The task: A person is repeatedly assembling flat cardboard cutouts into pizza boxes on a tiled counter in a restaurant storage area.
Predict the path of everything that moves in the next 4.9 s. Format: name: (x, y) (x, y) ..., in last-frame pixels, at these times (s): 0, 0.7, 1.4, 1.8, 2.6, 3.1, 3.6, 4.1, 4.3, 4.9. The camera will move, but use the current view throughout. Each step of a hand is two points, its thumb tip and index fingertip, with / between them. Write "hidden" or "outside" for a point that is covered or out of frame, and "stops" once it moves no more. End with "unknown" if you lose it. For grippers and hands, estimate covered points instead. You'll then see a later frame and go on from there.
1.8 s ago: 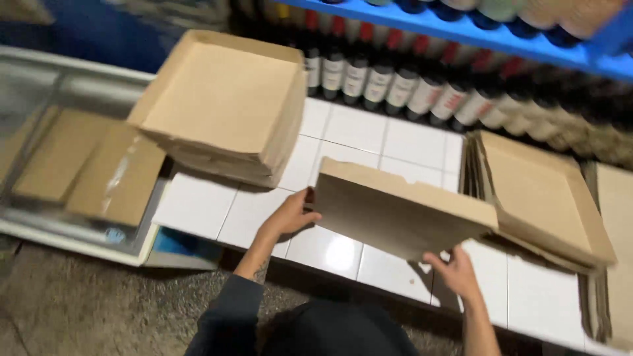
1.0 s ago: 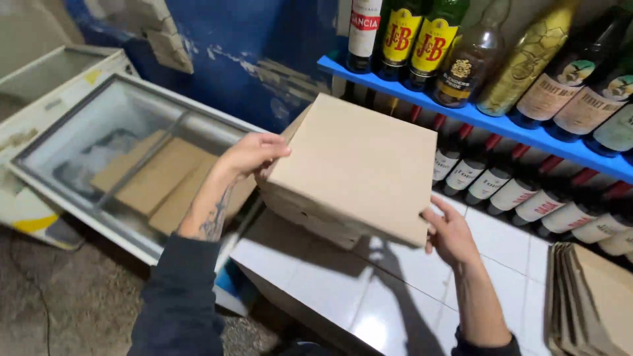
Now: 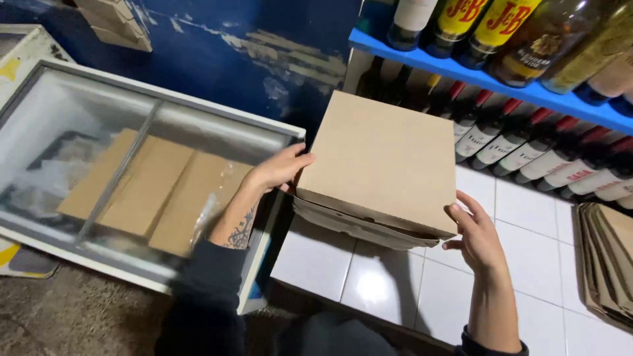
brown cardboard pizza box lid: (382, 163) (383, 158) (380, 152) (381, 148) (380, 148) (376, 154) (378, 157) (377, 156) (370, 153) (370, 153)
left hand: (318, 155)/(306, 150) (303, 169)/(298, 155) (293, 161)/(295, 157) (303, 183)/(298, 150) (307, 195)/(305, 165) (319, 135)/(315, 117) (351, 84)/(348, 87) (345, 86)/(339, 86) (331, 94)/(325, 83) (483, 317)/(490, 304)
right hand: (451, 202)/(454, 193) (452, 215)/(453, 204) (443, 215)/(450, 204) (426, 232)/(455, 196) (420, 233)/(443, 205) (457, 162)/(457, 160) (446, 135)/(452, 128) (452, 134)/(456, 131) (464, 162)/(466, 159) outside

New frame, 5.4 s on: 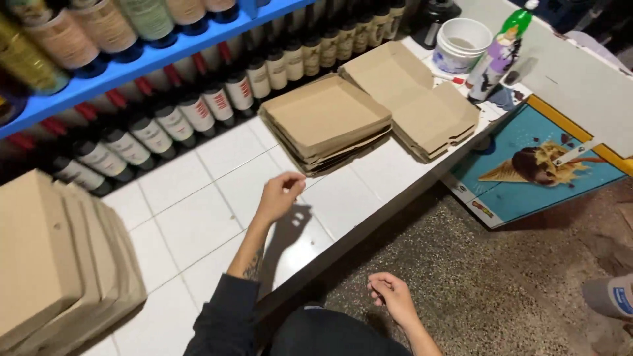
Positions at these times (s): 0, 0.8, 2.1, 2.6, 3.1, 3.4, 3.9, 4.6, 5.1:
brown cardboard pizza box tray: (326, 114) (323, 120) (232, 220) (232, 227) (233, 223) (232, 222) (253, 207) (227, 222) (225, 225)
left hand: (303, 183)/(305, 179) (331, 119)/(327, 126) (225, 281)/(224, 280) (253, 272)/(256, 257) (267, 249)/(268, 254) (268, 252)/(269, 255) (209, 271)/(215, 270) (258, 261)/(259, 259) (252, 269)/(258, 267)
right hand: (373, 282)/(366, 280) (377, 222)/(372, 221) (284, 244)/(278, 236) (287, 243)/(283, 237) (288, 242)/(287, 239) (286, 242)/(285, 239) (298, 231)/(293, 221) (280, 250)/(281, 248) (278, 250)/(273, 244)

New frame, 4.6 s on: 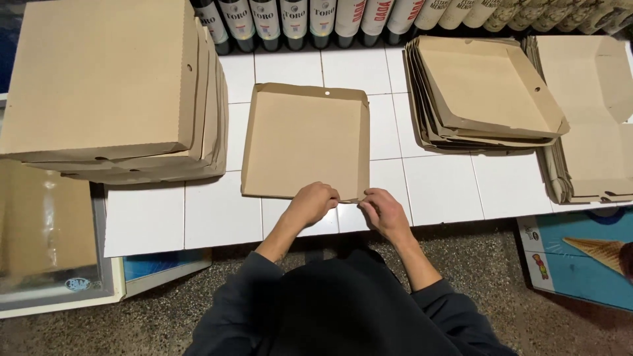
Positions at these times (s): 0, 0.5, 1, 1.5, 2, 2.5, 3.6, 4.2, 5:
brown cardboard pizza box tray: (307, 142) (304, 144) (316, 144) (315, 144) (321, 148) (319, 142) stops
left hand: (337, 203)/(338, 201) (328, 207)/(333, 208) (273, 187)/(280, 183) (336, 203)/(339, 202) (312, 206)/(316, 210) (301, 174)/(304, 173) (347, 197)/(353, 197) (346, 191)/(353, 196) (344, 206)/(356, 204)
right hand: (361, 204)/(363, 204) (361, 204)/(359, 196) (383, 194)/(380, 183) (359, 205)/(363, 205) (375, 202)/(369, 183) (372, 203)/(373, 199) (367, 201)/(370, 203) (367, 202)/(368, 202) (369, 201)/(372, 195)

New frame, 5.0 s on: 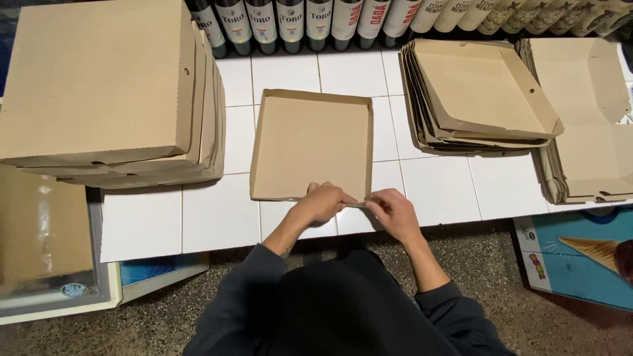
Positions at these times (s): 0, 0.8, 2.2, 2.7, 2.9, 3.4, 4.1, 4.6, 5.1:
brown cardboard pizza box tray: (314, 145) (344, 139) (135, 77) (98, 86) stops
brown cardboard pizza box lid: (485, 88) (485, 88) (485, 88) (485, 88) (485, 88) (485, 88) (465, 89) (345, 128) (330, 148)
left hand: (344, 207)/(355, 205) (277, 204)/(270, 186) (1, 137)/outside outside (149, 237)/(162, 246) (439, 105)/(432, 121) (400, 98)/(403, 92) (279, 174)/(282, 156) (268, 186)/(263, 178)
right hand: (368, 202)/(372, 196) (409, 178)/(411, 163) (187, 109)/(193, 90) (256, 141)/(255, 127) (330, 159)/(326, 151) (445, 205)/(437, 203) (457, 210)/(451, 206) (451, 169)/(430, 163) (382, 196)/(388, 172)

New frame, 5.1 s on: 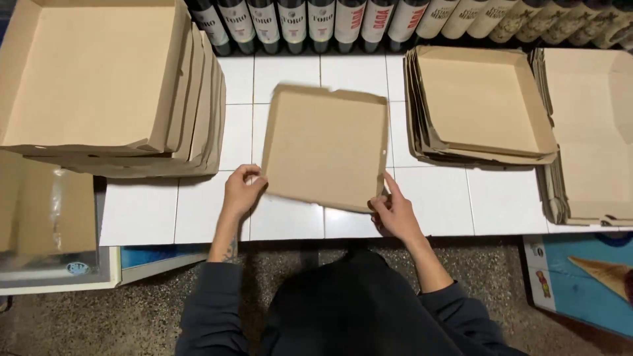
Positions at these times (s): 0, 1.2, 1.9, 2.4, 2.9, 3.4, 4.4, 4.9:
brown cardboard pizza box lid: (326, 146) (338, 138) (330, 140) (324, 132) (345, 149) (336, 144) (347, 138) (350, 141)
left hand: (263, 180)/(258, 172) (289, 198)/(289, 197) (279, 195)/(288, 184) (286, 192)/(291, 185) (289, 206)/(290, 203) (274, 190)/(273, 189) (293, 199)/(292, 198) (293, 193)/(293, 193)
right hand: (372, 199)/(381, 175) (310, 197)/(312, 196) (344, 210)/(350, 209) (334, 199)/(331, 195) (315, 206)/(317, 204) (338, 212)/(339, 204) (347, 197)/(345, 193) (342, 201)/(340, 197)

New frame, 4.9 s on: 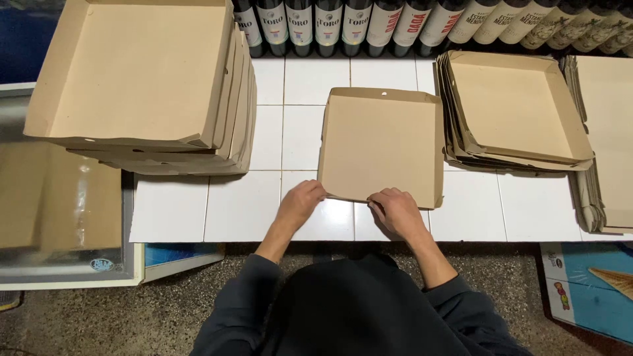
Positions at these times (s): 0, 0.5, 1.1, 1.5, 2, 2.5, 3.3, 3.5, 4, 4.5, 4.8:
brown cardboard pizza box lid: (382, 146) (359, 146) (381, 148) (381, 151) (378, 150) (366, 154) (377, 154) (370, 170) (375, 180) (211, 90) (172, 46)
left hand: (322, 197)/(323, 197) (335, 213)/(346, 200) (325, 209)/(326, 206) (318, 198)/(321, 197) (317, 196)/(319, 196) (286, 195)/(303, 183) (305, 94)/(311, 84) (307, 100)/(302, 90) (303, 166)/(275, 138) (67, 19)/(58, 17) outside
right hand: (374, 206)/(371, 202) (348, 223)/(347, 214) (362, 204)/(361, 203) (360, 204)/(358, 203) (361, 205)/(359, 202) (416, 217)/(407, 204) (447, 172)/(467, 142) (433, 172)/(447, 144) (436, 150)/(442, 133) (306, 51)/(309, 22) outside

